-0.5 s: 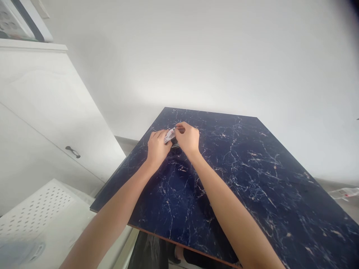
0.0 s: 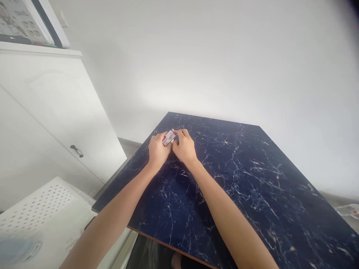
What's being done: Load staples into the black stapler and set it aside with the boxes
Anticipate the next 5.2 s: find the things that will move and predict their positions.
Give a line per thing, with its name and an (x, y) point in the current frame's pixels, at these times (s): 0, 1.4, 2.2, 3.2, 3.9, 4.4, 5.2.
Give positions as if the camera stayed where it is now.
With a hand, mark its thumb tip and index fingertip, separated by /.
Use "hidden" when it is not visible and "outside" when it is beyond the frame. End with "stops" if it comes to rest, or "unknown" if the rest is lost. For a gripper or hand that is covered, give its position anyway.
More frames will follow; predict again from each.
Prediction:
black stapler with orange button: hidden (175, 147) (185, 145) (179, 145) (219, 173) (220, 174) (219, 170)
red and white staple box: (169, 137) (161, 145) (178, 143) (208, 185) stops
small white box with black picture: hidden (170, 140) hidden (176, 139) (225, 166) stops
left hand: (169, 140)/(169, 133) (161, 153)/(162, 143) (178, 148)/(177, 144) (179, 150)/(180, 147) (200, 165)/(203, 160) (196, 166)/(200, 166) (201, 186)/(206, 183)
right hand: (178, 140)/(173, 133) (185, 137)/(186, 141) (195, 137)/(193, 135) (200, 135)/(193, 137) (245, 165)/(238, 170) (224, 183)/(230, 179) (226, 205)/(216, 183)

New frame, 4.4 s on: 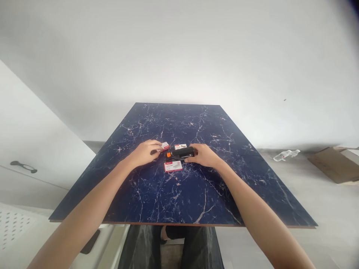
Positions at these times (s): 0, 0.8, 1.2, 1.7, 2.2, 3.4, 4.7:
red and white staple box: (173, 166) (173, 168) (176, 163) (178, 156) (172, 154) (173, 155) (174, 153)
left hand: (161, 152)/(165, 151) (166, 168)/(171, 165) (168, 164)/(174, 159) (168, 156)/(174, 148) (168, 156)/(170, 149) stops
right hand: (186, 161)/(191, 156) (186, 178)/(180, 163) (183, 168)/(180, 162) (182, 164)/(181, 153) (184, 157)/(181, 153) (190, 152)/(188, 154) (199, 140)/(197, 144)

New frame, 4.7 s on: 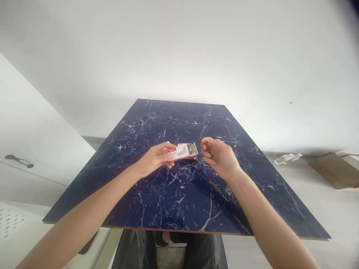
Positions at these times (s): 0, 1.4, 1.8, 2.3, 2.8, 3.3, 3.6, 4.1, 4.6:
black stapler with orange button: (190, 158) (184, 152) stops
red and white staple box: (179, 152) (176, 168) stops
strip of staples: (203, 146) (205, 166) (202, 159) (205, 150) (203, 155) (209, 150) (212, 146) (206, 150) (200, 154)
left hand: (175, 156)/(177, 150) (171, 153)/(173, 149) (171, 154)/(173, 149) (171, 154)/(173, 150) (171, 154)/(173, 151) (171, 153)/(172, 149) (170, 153)/(171, 149) (170, 153)/(173, 144) (170, 153)/(173, 143)
right hand: (208, 140)/(204, 144) (211, 149)/(208, 148) (203, 162)/(206, 163) (205, 153)/(205, 149) (195, 158)/(197, 156) (210, 152)/(209, 151) (214, 146)/(209, 146) (205, 153)/(201, 150) (203, 156)/(198, 156)

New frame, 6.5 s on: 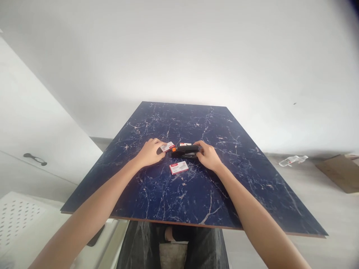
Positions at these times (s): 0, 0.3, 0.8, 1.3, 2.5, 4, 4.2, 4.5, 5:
black stapler with orange button: (186, 151) (186, 150) (190, 151) (189, 154) (189, 154) (189, 152) (189, 149) (190, 146) (192, 147)
red and white staple box: (179, 167) (179, 167) (179, 167) (179, 167) (177, 156) (180, 153) stops
red and white staple box: (167, 147) (169, 148) (172, 154) (179, 163) (176, 164) (180, 160) (180, 156) hidden hidden
left hand: (165, 152)/(168, 145) (169, 155)/(171, 151) (174, 160)/(178, 149) (178, 173)/(182, 149) (177, 168)/(181, 145) (182, 164)/(183, 145) (183, 161)/(184, 142) (180, 158)/(184, 144) (180, 158)/(183, 143)
right hand: (201, 154)/(195, 147) (202, 152)/(198, 148) (202, 154)/(199, 145) (199, 150)/(202, 148) (184, 142)/(176, 134) (190, 143)/(188, 145) (190, 141)/(189, 142) (186, 148)/(187, 145) (190, 145)/(190, 144)

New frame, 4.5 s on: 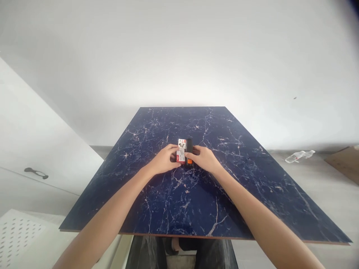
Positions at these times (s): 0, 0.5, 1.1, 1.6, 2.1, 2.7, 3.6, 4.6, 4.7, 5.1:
black stapler with orange button: (190, 151) (192, 151) (193, 147) (256, 139) (262, 137) (260, 144) stops
red and white staple box: (181, 155) (181, 155) (184, 154) (244, 146) (252, 146) (250, 148) stops
small white box with black picture: (182, 144) (182, 144) (184, 143) (240, 137) (246, 137) (242, 139) stops
left hand: (181, 164)/(183, 149) (181, 164)/(182, 147) (186, 163)/(189, 151) (247, 154)/(247, 147) (257, 157)/(253, 139) (219, 150)/(222, 137) (190, 164)/(193, 155) (189, 164)/(191, 156) (189, 165)/(191, 156) (187, 156)/(189, 153)
right hand: (186, 153)/(187, 149) (190, 149)/(190, 148) (191, 158)/(191, 153) (252, 145)/(252, 144) (262, 144)/(259, 142) (225, 135)/(226, 124) (185, 172)/(184, 147) (186, 170)/(184, 149) (186, 170)/(184, 148) (189, 163)/(185, 148)

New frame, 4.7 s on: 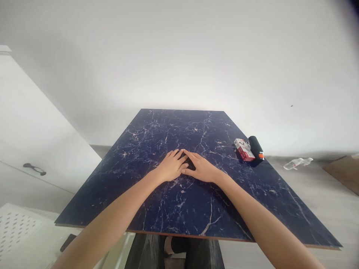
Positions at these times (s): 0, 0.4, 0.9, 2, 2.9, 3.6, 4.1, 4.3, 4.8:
black stapler with orange button: (256, 149) (256, 149) (256, 149) (217, 142) (144, 138) (143, 141) stops
red and white staple box: (246, 152) (246, 152) (246, 152) (208, 151) hidden hidden hidden hidden hidden
red and white staple box: (247, 158) (247, 158) (247, 158) (208, 156) hidden hidden hidden hidden hidden
small white box with black picture: (239, 143) (239, 143) (239, 143) (204, 141) (138, 135) stops
left hand: (186, 166)/(189, 158) (184, 157)/(187, 155) (184, 152)/(182, 161) (186, 157)/(189, 157) (135, 138)/(140, 143) (136, 143)/(141, 138) (137, 147)/(143, 138) stops
right hand: (183, 170)/(182, 149) (186, 164)/(183, 150) (197, 150)/(195, 140) (218, 146)/(220, 141) (139, 140)/(146, 139) (151, 146)/(149, 131) (154, 144)/(151, 132) stops

